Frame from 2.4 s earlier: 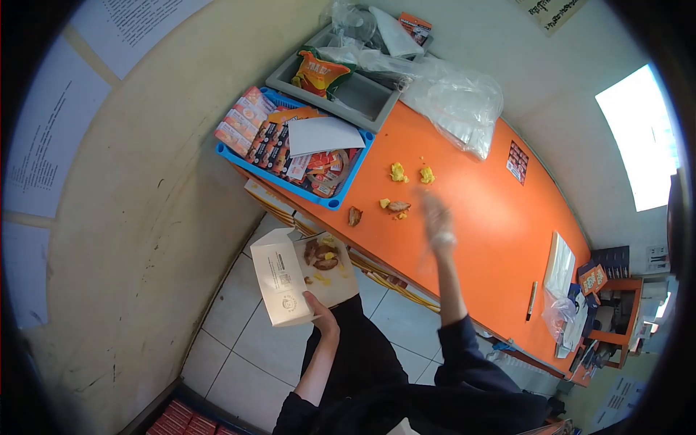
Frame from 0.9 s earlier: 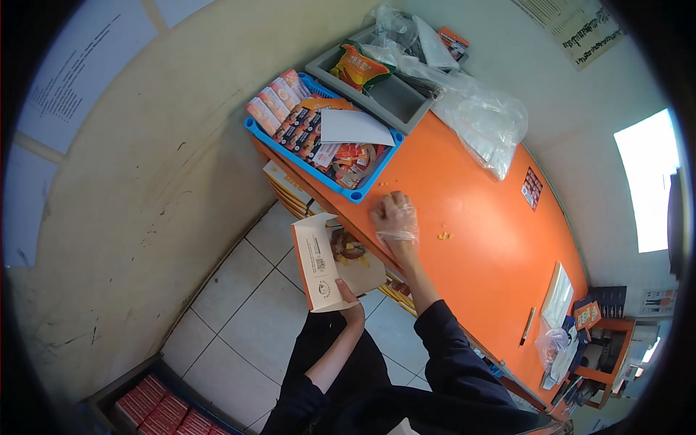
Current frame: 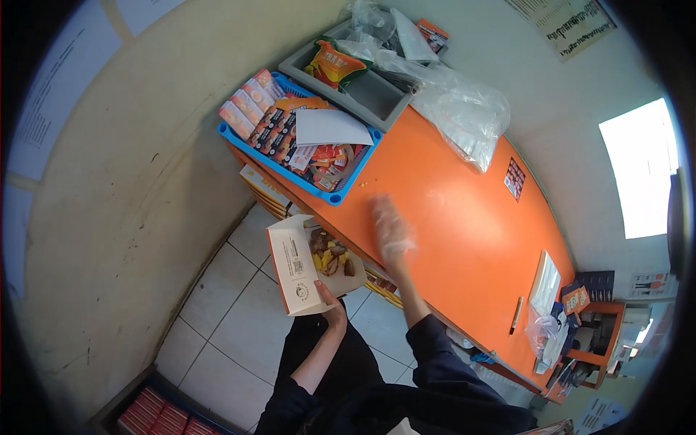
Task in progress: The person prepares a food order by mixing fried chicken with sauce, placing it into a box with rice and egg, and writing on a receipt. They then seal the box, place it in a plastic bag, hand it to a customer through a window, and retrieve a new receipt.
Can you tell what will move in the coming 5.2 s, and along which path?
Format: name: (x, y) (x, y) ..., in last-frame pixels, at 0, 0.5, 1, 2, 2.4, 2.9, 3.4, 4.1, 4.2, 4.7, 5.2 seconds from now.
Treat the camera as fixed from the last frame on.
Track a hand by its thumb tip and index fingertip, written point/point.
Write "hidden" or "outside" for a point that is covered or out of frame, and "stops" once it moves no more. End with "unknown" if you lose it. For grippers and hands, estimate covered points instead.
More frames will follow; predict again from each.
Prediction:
cardboard takeout box: (315, 264) (312, 265) (298, 271) outside outside outside outside outside outside outside outside
chicken and egg scraps: (332, 260) (329, 261) (319, 285) outside outside outside outside outside outside outside outside
left hand: (318, 282)/(308, 278) (314, 283)/(310, 277) (302, 293)/(298, 282) outside outside outside outside outside outside outside outside
right hand: (389, 222)/(389, 204) (373, 198)/(375, 183) (349, 297)/(345, 285) outside outside outside outside outside outside outside outside

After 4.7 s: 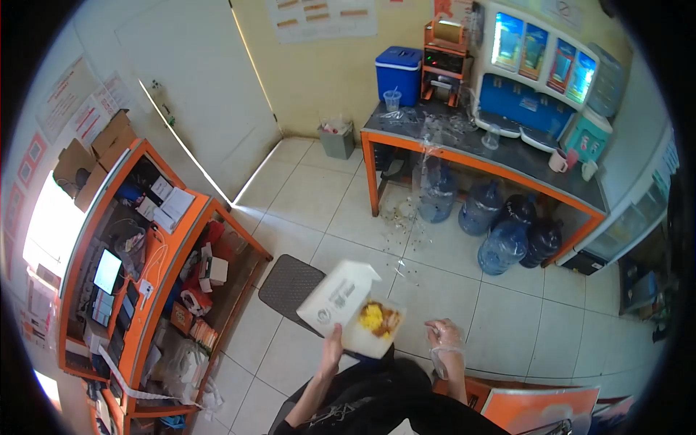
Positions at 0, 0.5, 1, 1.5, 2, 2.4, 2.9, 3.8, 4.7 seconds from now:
cardboard takeout box: (351, 310) (321, 188) (291, 124) (332, 116) (329, 119) (319, 99) (315, 85) (380, 235) outside
chicken and egg scraps: (378, 319) (337, 151) (300, 98) (311, 89) (320, 81) (327, 76) (327, 76) hidden hidden
left hand: (337, 322)/(345, 321) (311, 180)/(318, 186) (288, 116)/(289, 123) (325, 110)/(327, 106) (326, 110)/(330, 109) (311, 89)/(311, 91) (307, 78)/(310, 77) (398, 207)/(402, 215) unknown
right hand: (431, 331)/(429, 325) (359, 172)/(356, 169) (324, 107)/(323, 107) (342, 110)/(344, 111) (319, 117)/(321, 120) (317, 91)/(318, 88) (310, 89)/(312, 91) (340, 224)/(345, 239) outside

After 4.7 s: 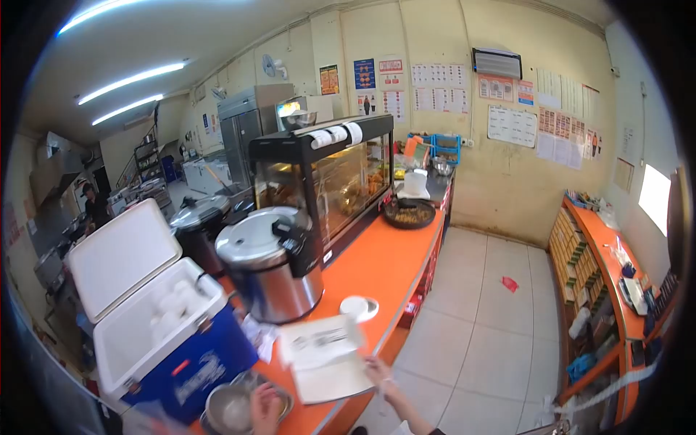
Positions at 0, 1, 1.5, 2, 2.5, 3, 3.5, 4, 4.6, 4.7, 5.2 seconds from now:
cardboard takeout box: (325, 358) (297, 345) stops
long printed order receipt: (337, 134) (337, 134) (337, 134) (397, 185) (417, 196) (415, 196) (339, 137) stops
left hand: (277, 401)/(267, 386) (375, 204)/(362, 204) (349, 140)/(340, 136) (398, 185)/(390, 183) (438, 199)/(425, 203) (416, 188)/(404, 186) (335, 124)/(333, 125) (339, 126)/(338, 127) (338, 127)/(336, 123) (339, 127)/(335, 118) (321, 142)/(309, 135)
right hand: (364, 373)/(366, 360) (382, 201)/(377, 201) (397, 224)/(392, 229) (403, 179)/(396, 186) (406, 181)/(404, 186) (416, 187)/(413, 188) (413, 211)/(408, 214) (411, 225)/(404, 224) (418, 232)/(411, 232) (421, 233)/(413, 234) (420, 237)/(413, 238)

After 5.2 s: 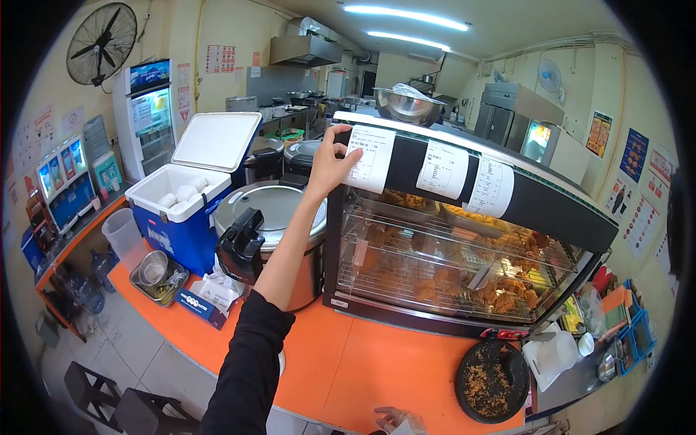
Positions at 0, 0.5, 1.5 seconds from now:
left hand: (360, 154)/(348, 129) (364, 314)/(352, 296) outside
right hand: (378, 423)/(375, 413) outside/(399, 431) outside

